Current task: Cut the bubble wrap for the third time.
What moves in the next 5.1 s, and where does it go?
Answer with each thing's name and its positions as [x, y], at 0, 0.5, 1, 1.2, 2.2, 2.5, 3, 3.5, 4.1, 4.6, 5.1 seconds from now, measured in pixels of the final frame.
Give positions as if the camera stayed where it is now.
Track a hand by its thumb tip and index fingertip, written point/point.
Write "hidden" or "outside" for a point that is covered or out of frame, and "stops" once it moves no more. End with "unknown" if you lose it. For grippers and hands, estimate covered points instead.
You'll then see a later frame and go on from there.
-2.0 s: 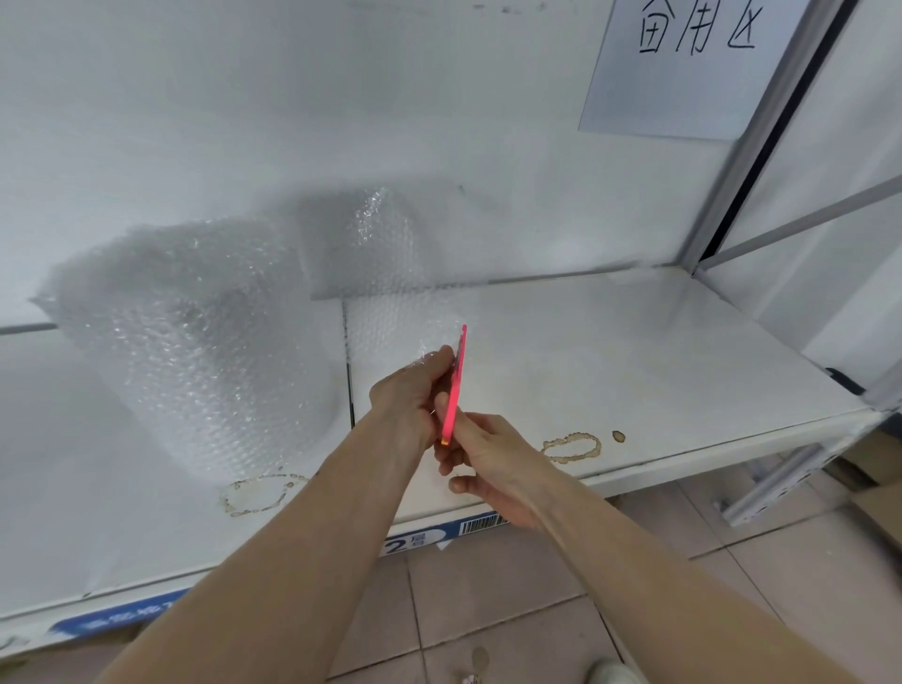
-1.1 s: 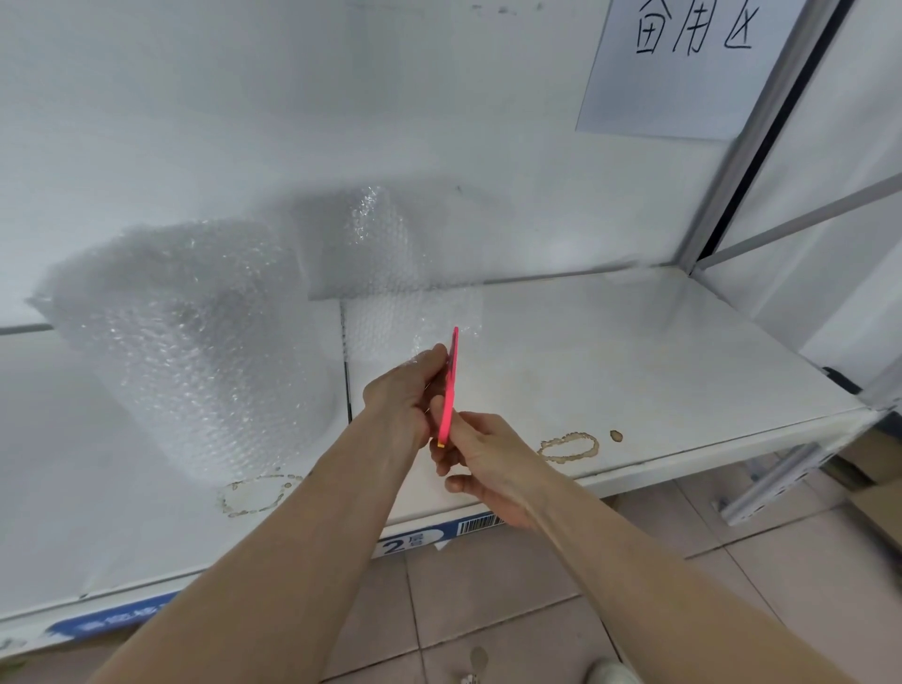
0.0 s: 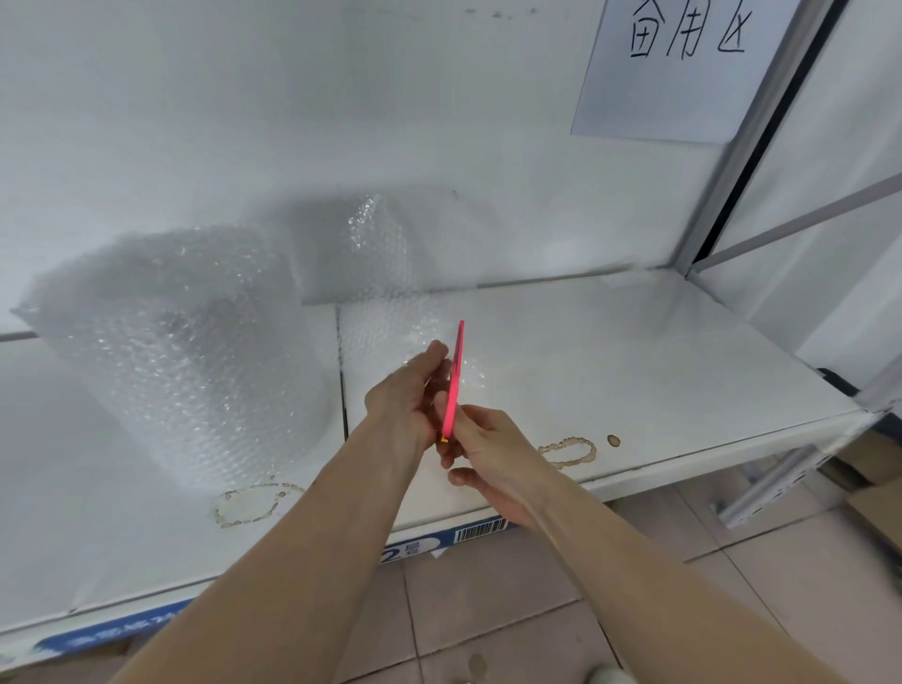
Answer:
pink scissors: [454, 386] [451, 382] [449, 383] [450, 380] [445, 375] [450, 365] [443, 369] [450, 356] [454, 349] [446, 359] [448, 349]
left hand: [452, 348]/[446, 358] [446, 349]/[441, 358] [448, 343]/[443, 356] [450, 344]/[445, 360] [442, 343]/[438, 360] [444, 347]/[435, 370] [439, 339]/[434, 356] [445, 344]/[440, 364] [449, 353]/[439, 366] [442, 320]/[438, 346] [443, 329]/[437, 352]
right hand: [431, 392]/[433, 436] [431, 387]/[430, 429] [428, 385]/[430, 433] [429, 382]/[431, 431] [423, 380]/[426, 424] [427, 368]/[426, 413] [420, 374]/[425, 421] [427, 359]/[423, 408] [433, 351]/[423, 394] [425, 365]/[426, 411] [424, 357]/[421, 400]

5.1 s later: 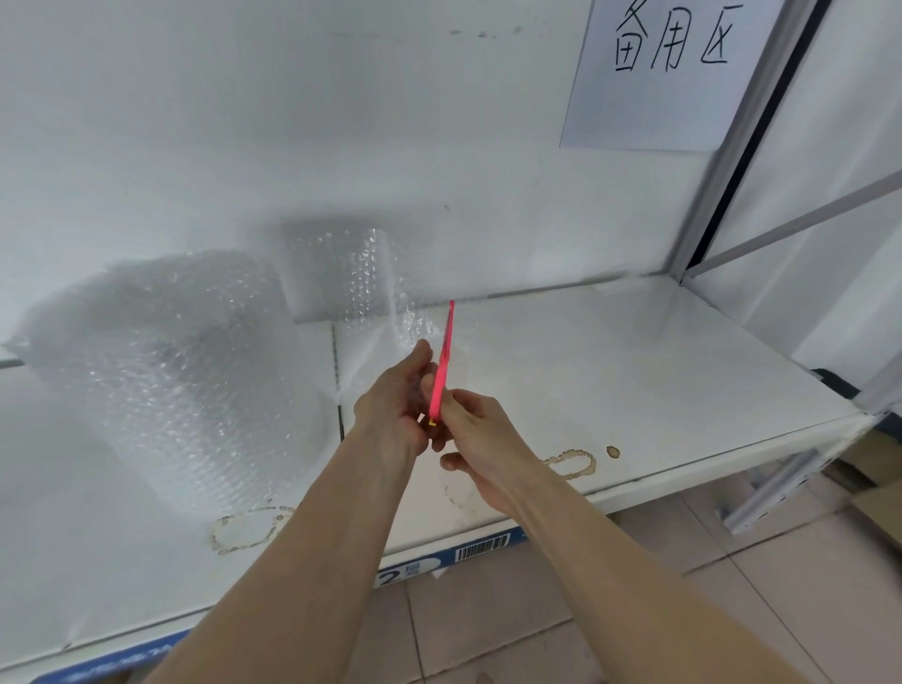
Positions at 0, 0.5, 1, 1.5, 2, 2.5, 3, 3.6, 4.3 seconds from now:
pink scissors: [443, 367] [445, 361] [446, 361] [450, 353] [458, 343] [465, 341] [475, 335] [551, 380] [579, 430]
left hand: [438, 345]/[432, 368] [435, 353]/[430, 365] [435, 344]/[428, 365] [435, 348]/[432, 362] [437, 349]/[434, 358] [438, 356]/[430, 364] [440, 357]/[428, 365] [445, 329]/[448, 370] [527, 466]/[510, 436]
right hand: [419, 376]/[417, 418] [425, 369]/[427, 411] [423, 368]/[418, 410] [428, 357]/[427, 400] [435, 346]/[430, 389] [445, 339]/[442, 380] [455, 334]/[454, 372] [530, 374]/[541, 421] [568, 440]/[596, 455]

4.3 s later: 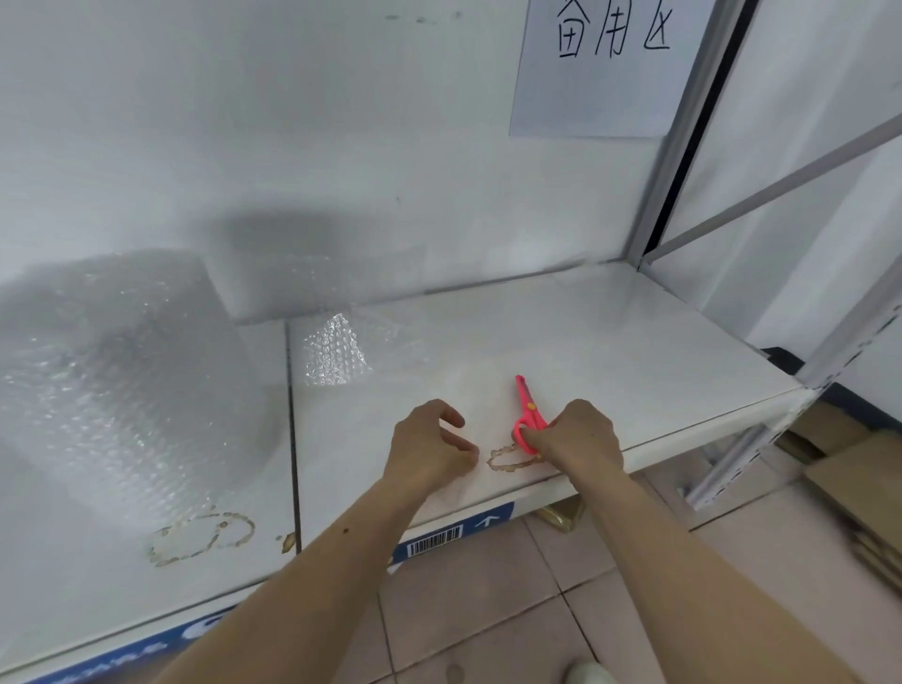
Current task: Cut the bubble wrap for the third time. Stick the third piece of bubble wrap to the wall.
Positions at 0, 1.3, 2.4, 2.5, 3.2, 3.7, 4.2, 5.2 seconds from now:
pink scissors: [530, 417] [507, 432] [507, 432] [507, 432] [507, 432] [507, 432] [507, 432] hidden
small bubble wrap piece: hidden [461, 386] [475, 410] [476, 410] [485, 404] [494, 396] [574, 308] [581, 262]
left hand: [478, 457]/[462, 428] [417, 354]/[461, 385] [483, 436]/[469, 404] [477, 439]/[469, 412] [488, 431]/[488, 410] [482, 412]/[481, 409] [557, 306]/[556, 309] [567, 268]/[560, 269]
right hand: [521, 428]/[548, 442] [480, 380]/[470, 368] [484, 363]/[489, 375] [489, 359]/[492, 377] [497, 359]/[507, 370] [511, 378]/[528, 370] [594, 289]/[603, 293] [600, 260]/[603, 260]

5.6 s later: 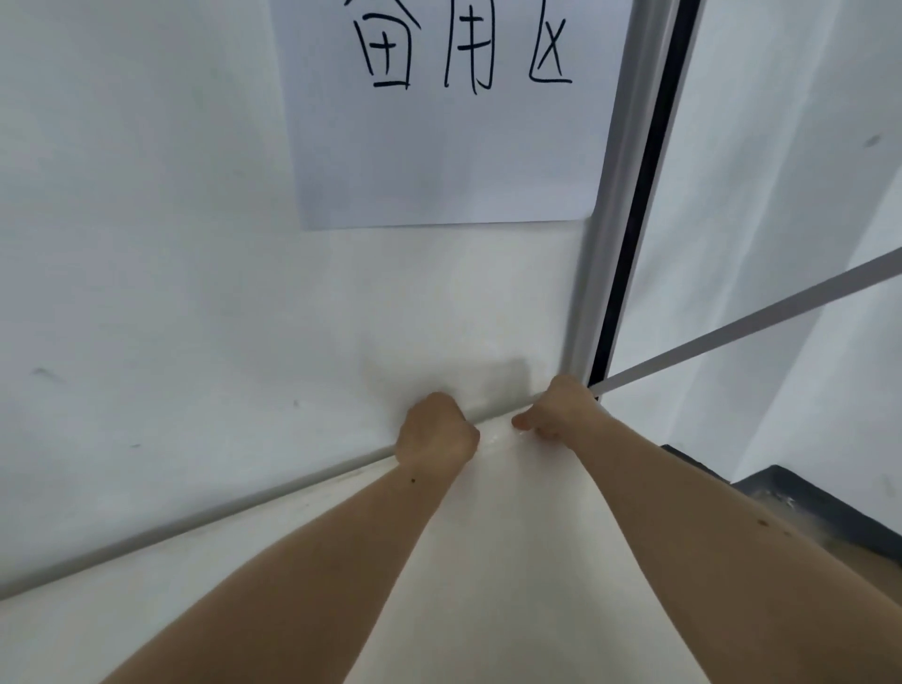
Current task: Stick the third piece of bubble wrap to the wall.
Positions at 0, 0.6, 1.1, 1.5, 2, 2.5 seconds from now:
left hand: [465, 434]/[458, 420] [482, 444]/[469, 423] [477, 443]/[467, 420] [471, 442]/[466, 419] [465, 446]/[457, 428] [464, 452]/[451, 425]
right hand: [515, 426]/[537, 416] [522, 427]/[528, 419] [525, 429]/[527, 417] [525, 422]/[522, 409] [533, 445]/[519, 429] [532, 432]/[510, 420]

